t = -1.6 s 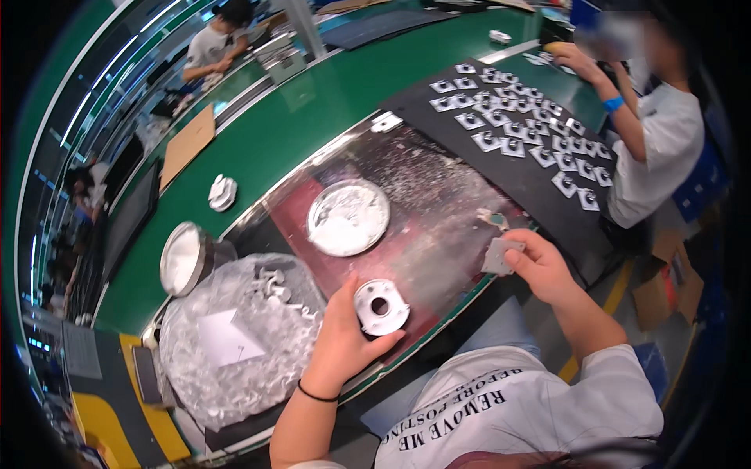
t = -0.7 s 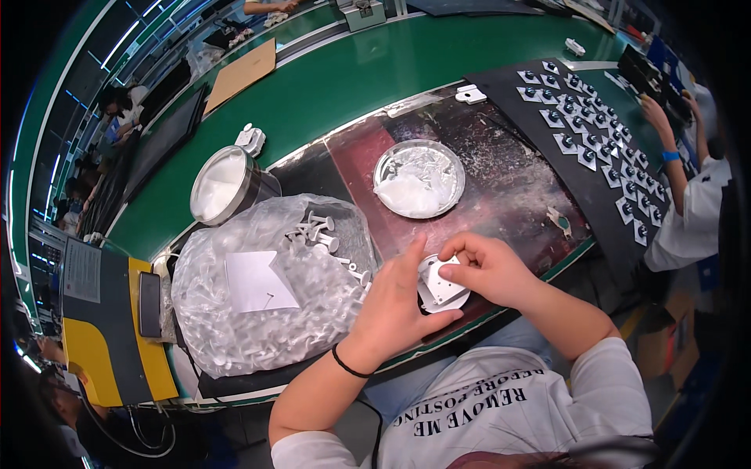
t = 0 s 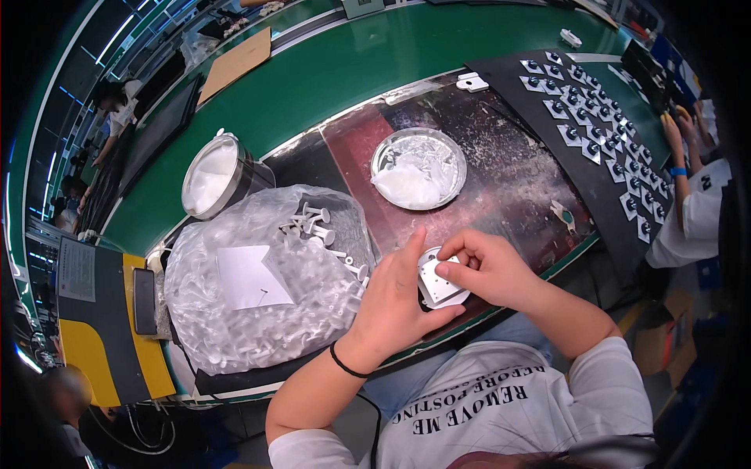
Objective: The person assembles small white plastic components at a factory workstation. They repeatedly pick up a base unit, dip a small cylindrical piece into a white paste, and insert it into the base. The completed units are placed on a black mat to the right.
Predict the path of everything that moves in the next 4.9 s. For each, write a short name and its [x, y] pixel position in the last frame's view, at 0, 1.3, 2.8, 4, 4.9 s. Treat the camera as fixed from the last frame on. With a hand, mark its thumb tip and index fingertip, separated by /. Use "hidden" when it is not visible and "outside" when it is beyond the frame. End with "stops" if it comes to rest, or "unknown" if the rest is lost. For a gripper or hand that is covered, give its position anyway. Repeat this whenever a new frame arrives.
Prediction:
round white plastic base: [444, 283] [447, 267] stops
square metal plate: [440, 278] [446, 263] stops
white flat-headed plastic pin: hidden hidden [380, 257] [466, 154] [467, 170]
left hand: [453, 308]/[420, 223] [351, 261]/[352, 256] [383, 258]/[380, 236] [410, 273]/[395, 224] [450, 306]/[403, 212]
right hand: [441, 270]/[443, 260] [451, 263]/[448, 242] [400, 266]/[385, 244] [458, 167]/[457, 163] [452, 197]/[441, 190]

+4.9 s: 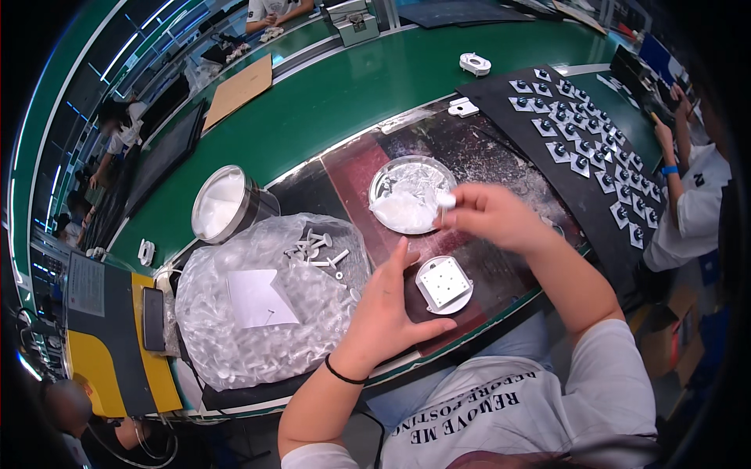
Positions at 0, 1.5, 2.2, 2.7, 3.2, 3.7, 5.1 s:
round white plastic base: [445, 287] [440, 287] [341, 115] [309, 123] stops
square metal plate: [444, 281] [437, 282] [340, 103] [307, 112] stops
white flat-headed plastic pin: [445, 202] [425, 263] [332, 93] [306, 103] stops
round white plastic base: [474, 63] [474, 63] [474, 63] [385, 79] [401, 283] [475, 305] [452, 299]
square metal plate: hidden [549, 148] [549, 148] [549, 148] [549, 148] [549, 148] [621, 258]
left hand: [447, 322]/[400, 236] [445, 319]/[396, 235] [423, 289]/[387, 236] [424, 286]/[405, 234] [437, 301]/[374, 231] [442, 325]/[416, 250] [446, 327]/[418, 254]
right hand: [446, 220]/[436, 213] [458, 268]/[442, 249] [365, 105]/[370, 109] [405, 98]/[410, 83] [443, 255]/[421, 251] [593, 276]/[602, 254] [606, 263]/[605, 254]

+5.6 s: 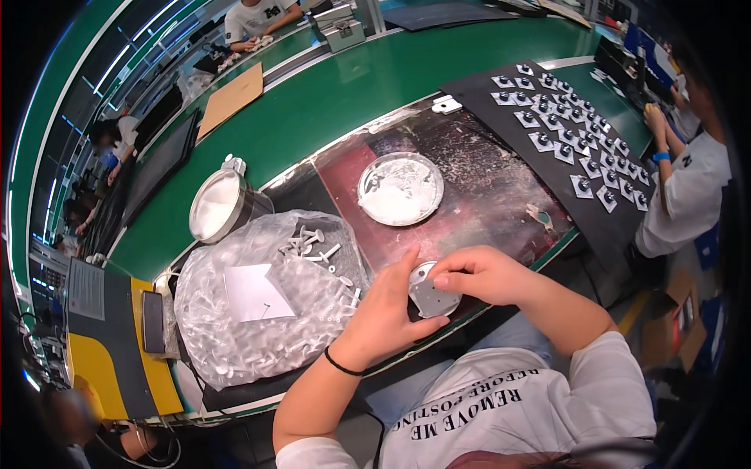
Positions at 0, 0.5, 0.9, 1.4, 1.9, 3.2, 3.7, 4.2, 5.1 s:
white flat-headed plastic pin: hidden hidden hidden hidden hidden [398, 174] [396, 174] [399, 175] [453, 207]
left hand: [440, 321]/[412, 244] [440, 318]/[412, 239] [441, 319]/[413, 239] [440, 318]/[414, 240] [339, 280]/[339, 263] [382, 276]/[362, 251] [385, 278]/[367, 257] [385, 277]/[371, 260] [381, 277]/[380, 266]
right hand: [437, 282]/[424, 275] [431, 280]/[431, 267] [432, 285]/[429, 274] [433, 282]/[436, 268] [464, 243]/[466, 234] [408, 176]/[404, 174] [406, 178]/[403, 176] [404, 175]/[405, 175] [467, 210]/[450, 207]

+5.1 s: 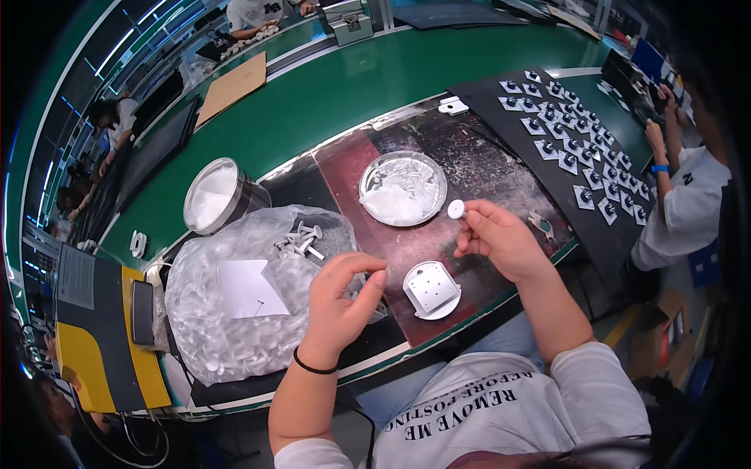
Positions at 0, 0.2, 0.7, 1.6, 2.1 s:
round white plastic base: [432, 292] [432, 292] [433, 292] [432, 288] [374, 144]
square metal plate: [431, 286] [431, 286] [431, 289] [431, 286] [371, 132]
white flat-headed plastic pin: [456, 210] [468, 207] [428, 255] [422, 269] [364, 116]
left hand: [381, 277]/[381, 267] [390, 286]/[379, 257] [440, 321]/[398, 230] [439, 319]/[390, 231] [415, 286]/[345, 220]
right hand: [471, 214]/[453, 210] [470, 218]/[458, 213] [427, 268]/[421, 258] [456, 272]/[443, 251] [390, 133]/[388, 129]

